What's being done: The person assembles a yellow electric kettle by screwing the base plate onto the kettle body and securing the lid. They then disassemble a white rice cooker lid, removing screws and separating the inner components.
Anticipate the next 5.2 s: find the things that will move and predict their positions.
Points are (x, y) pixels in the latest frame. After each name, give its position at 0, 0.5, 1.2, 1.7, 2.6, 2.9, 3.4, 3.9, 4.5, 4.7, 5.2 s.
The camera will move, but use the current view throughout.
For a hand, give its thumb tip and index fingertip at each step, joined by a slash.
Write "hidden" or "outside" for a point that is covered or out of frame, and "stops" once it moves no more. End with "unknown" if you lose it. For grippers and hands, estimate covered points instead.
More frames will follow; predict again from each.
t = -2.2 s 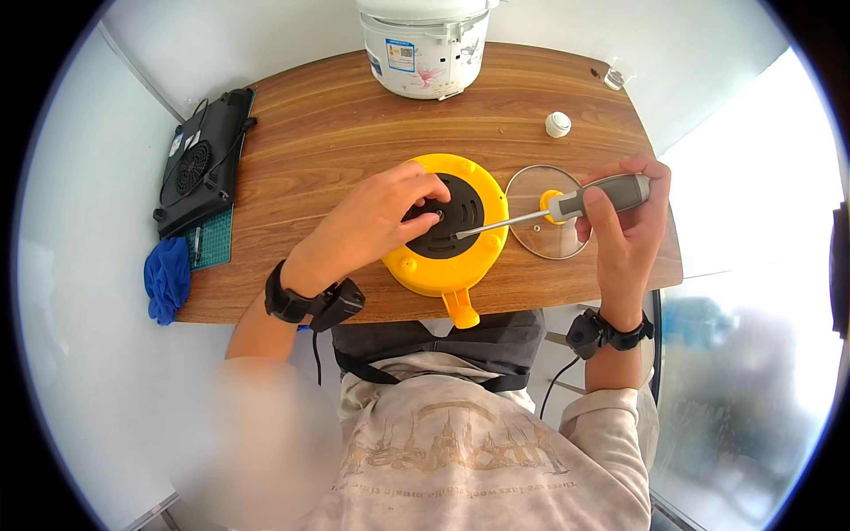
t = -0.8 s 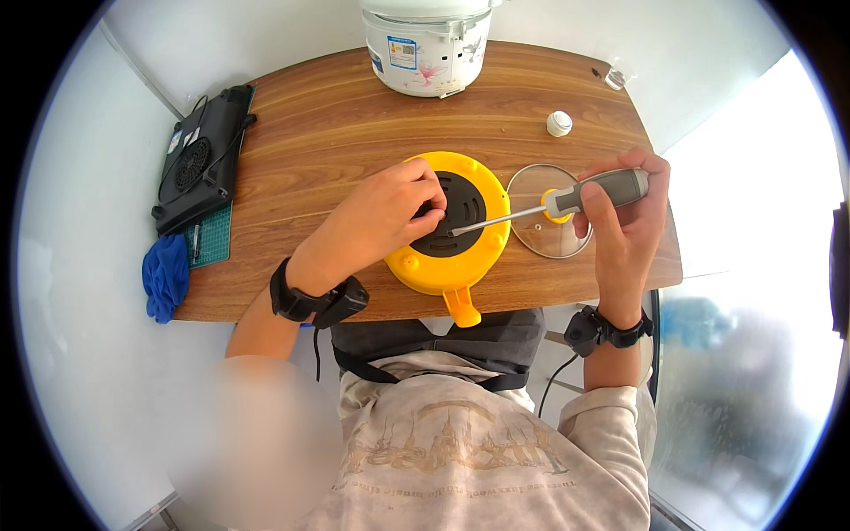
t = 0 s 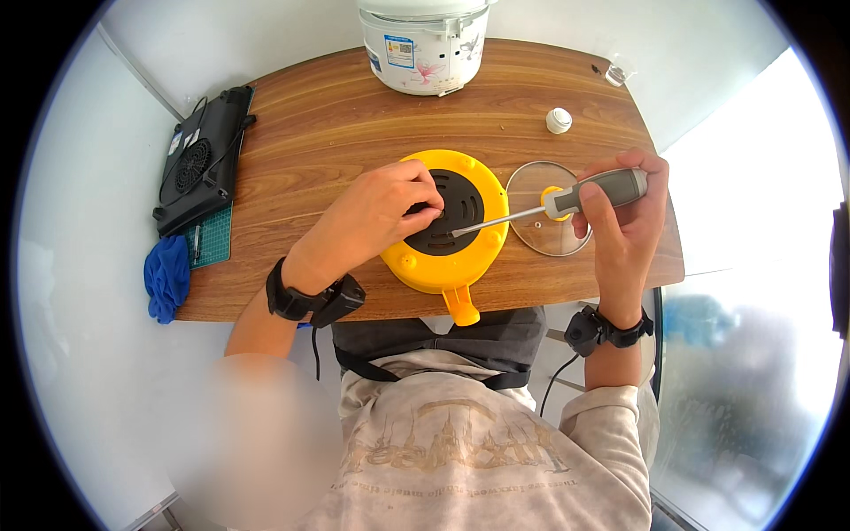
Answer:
grey-handled screwdriver: (575, 198) (552, 170) (514, 151) (491, 151) (420, 132) (418, 141) (418, 141) (452, 129) (430, 162) (436, 136) (455, 154)
left hand: (432, 216)/(432, 208) (429, 213)/(432, 205) (424, 213)/(429, 205) (424, 214)/(431, 205) (415, 232)/(428, 224) (413, 227)/(428, 219) (411, 226)/(430, 219) (411, 228)/(426, 221) (442, 199)/(427, 195) (442, 196)/(432, 194) (435, 207)/(439, 198)
right hand: (582, 187)/(620, 160) (550, 162)/(591, 119) (504, 143)/(532, 94) (480, 149)/(495, 97) (412, 148)/(382, 92) (444, 129)/(367, 75) (440, 132)/(369, 90) (397, 153)/(460, 96) (391, 98)/(403, 84) (405, 100)/(393, 74) (425, 122)/(455, 95)

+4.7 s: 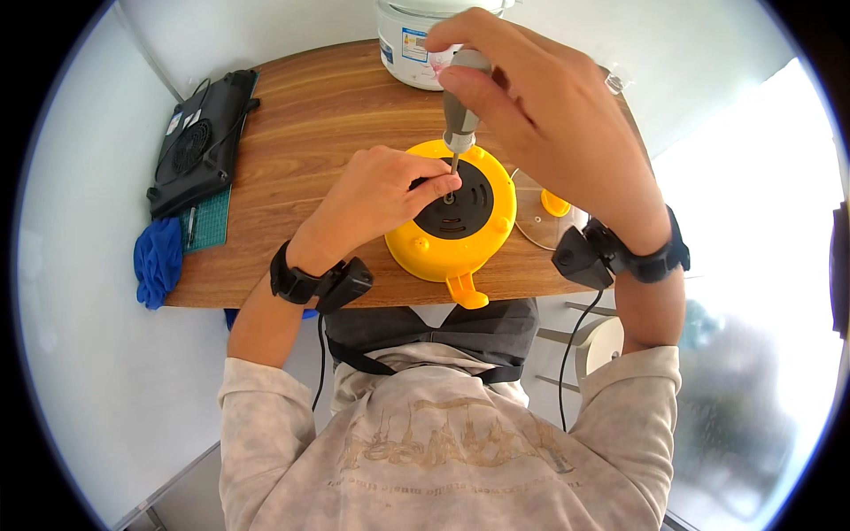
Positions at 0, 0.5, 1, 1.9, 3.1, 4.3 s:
grey-handled screwdriver: (461, 122) (475, 142) (473, 137) (473, 147) (469, 143) (491, 141)
left hand: (456, 183)/(443, 182) (446, 194)/(449, 186) (447, 193)/(448, 188) (449, 198)/(446, 192) (452, 195)/(441, 191) (443, 199)/(439, 196)
right hand: (453, 79)/(437, 56) (460, 105)/(486, 84) (459, 95)/(456, 66) (425, 114)/(488, 93) (447, 125)/(457, 81) (493, 104)/(547, 103)

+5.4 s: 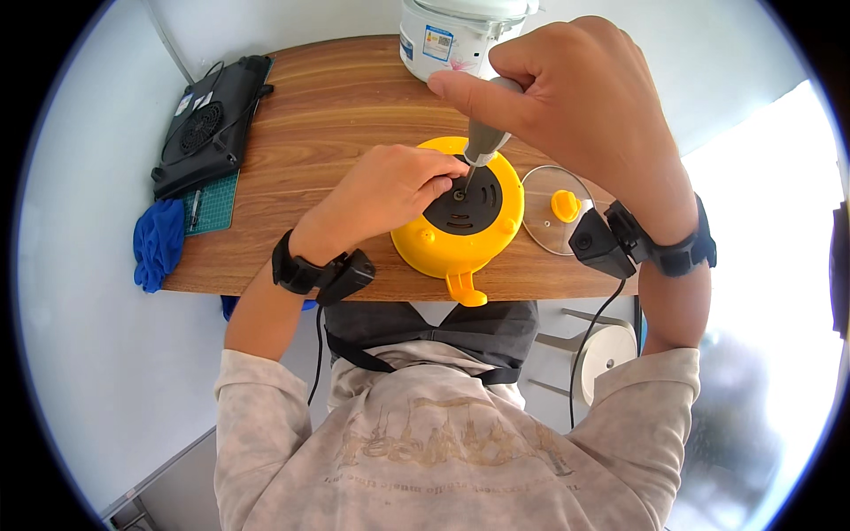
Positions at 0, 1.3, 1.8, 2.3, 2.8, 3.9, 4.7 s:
grey-handled screwdriver: (485, 138) (501, 129) (500, 130) (498, 131) (497, 131) (494, 152) (500, 136)
left hand: (450, 184)/(455, 173) (481, 155)/(477, 153) (478, 153)/(479, 150) (479, 152)/(482, 147) (476, 154)/(479, 149) (479, 161)/(483, 122) (481, 139)/(500, 95)
right hand: (448, 90)/(542, 107) (513, 109)/(514, 69) (515, 112)/(515, 70) (514, 115)/(515, 70) (510, 113)/(511, 68) (474, 116)/(531, 110) (497, 106)/(531, 91)

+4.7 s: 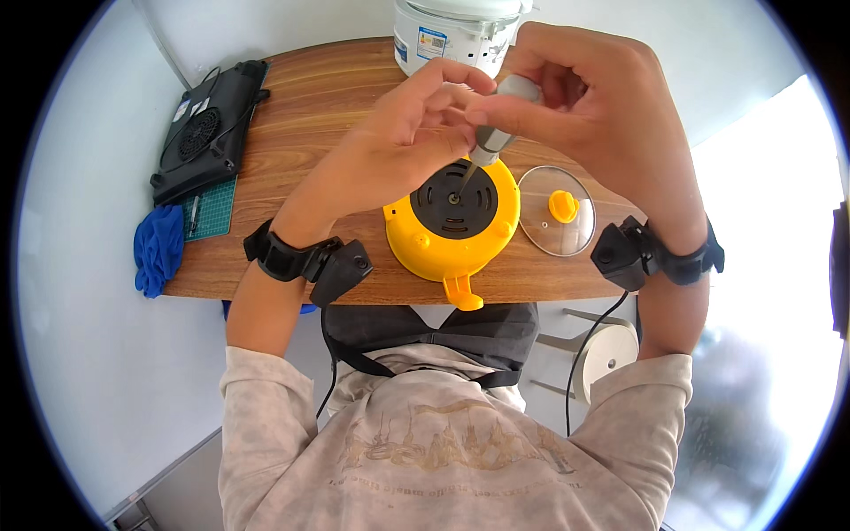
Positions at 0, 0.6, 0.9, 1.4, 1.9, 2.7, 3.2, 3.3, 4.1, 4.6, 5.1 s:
grey-handled screwdriver: (493, 138) (487, 123) (491, 143) (484, 122) (493, 141) (492, 149) (492, 140) (486, 147) (486, 146) (484, 138) (477, 130)
left hand: (474, 142)/(493, 97) (472, 135)/(486, 97) (468, 159)/(492, 115) (462, 144)/(478, 111) (493, 172)/(487, 107) (487, 175)/(484, 122) (469, 164)/(487, 121) (464, 165)/(477, 124) (469, 180)/(463, 173) (468, 184)/(460, 177) (462, 189)/(462, 187)
right hand: (488, 108)/(523, 92) (512, 105)/(497, 63) (479, 107)/(534, 99) (499, 108)/(509, 78) (470, 93)/(556, 113) (469, 124)/(547, 117) (491, 117)/(482, 77) (485, 133)/(491, 96) (465, 107)/(490, 83) (482, 115)/(507, 85) (471, 126)/(476, 80)

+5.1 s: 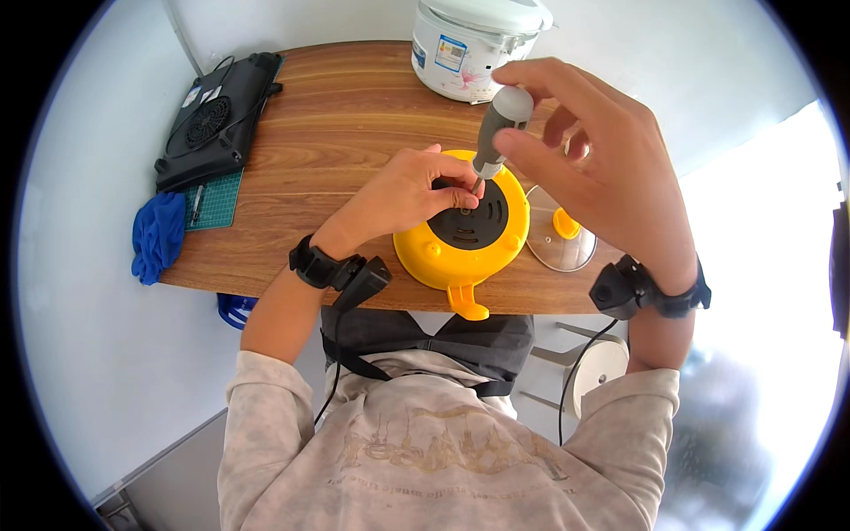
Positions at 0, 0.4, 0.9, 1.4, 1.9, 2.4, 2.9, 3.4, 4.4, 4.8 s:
grey-handled screwdriver: (494, 143) (505, 151) (512, 144) (507, 170) (509, 153) (516, 164) (497, 158) (509, 176) (506, 169) (510, 161)
right hand: (495, 140)/(502, 95) (508, 126)/(523, 96) (537, 125)/(515, 92) (497, 142)/(542, 121) (533, 127)/(542, 107) (507, 115)/(571, 139) (526, 159)/(501, 115) (494, 141)/(556, 134) (496, 137)/(544, 124) (525, 172)/(512, 108)

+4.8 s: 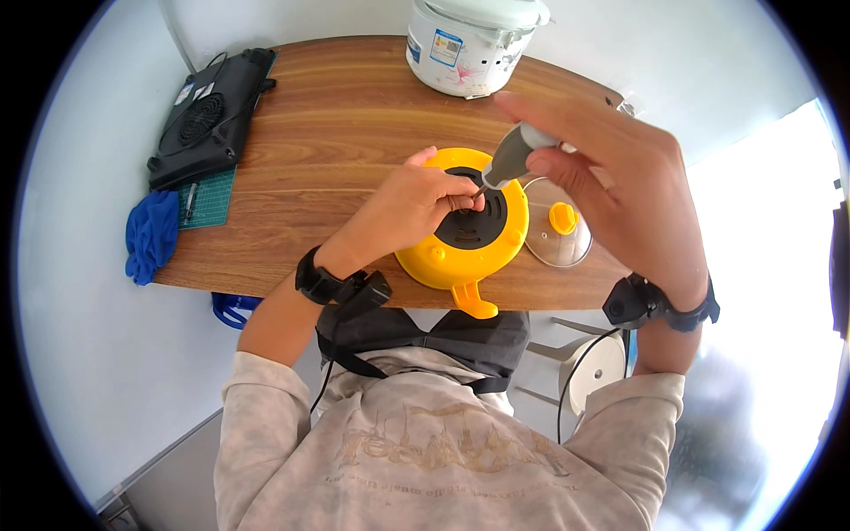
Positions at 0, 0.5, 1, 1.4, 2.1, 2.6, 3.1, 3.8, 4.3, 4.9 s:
grey-handled screwdriver: (509, 159) (518, 171) (529, 181) (509, 170) (518, 169) (521, 159) (506, 150) (514, 158) (520, 164) (521, 164)
right hand: (526, 171)/(514, 107) (506, 137)/(563, 135) (530, 182)/(539, 133) (534, 170)/(514, 120) (512, 142)/(566, 132) (506, 116)/(563, 128) (534, 141)/(520, 99) (504, 133)/(541, 115) (530, 133)/(559, 127) (536, 167)/(528, 116)

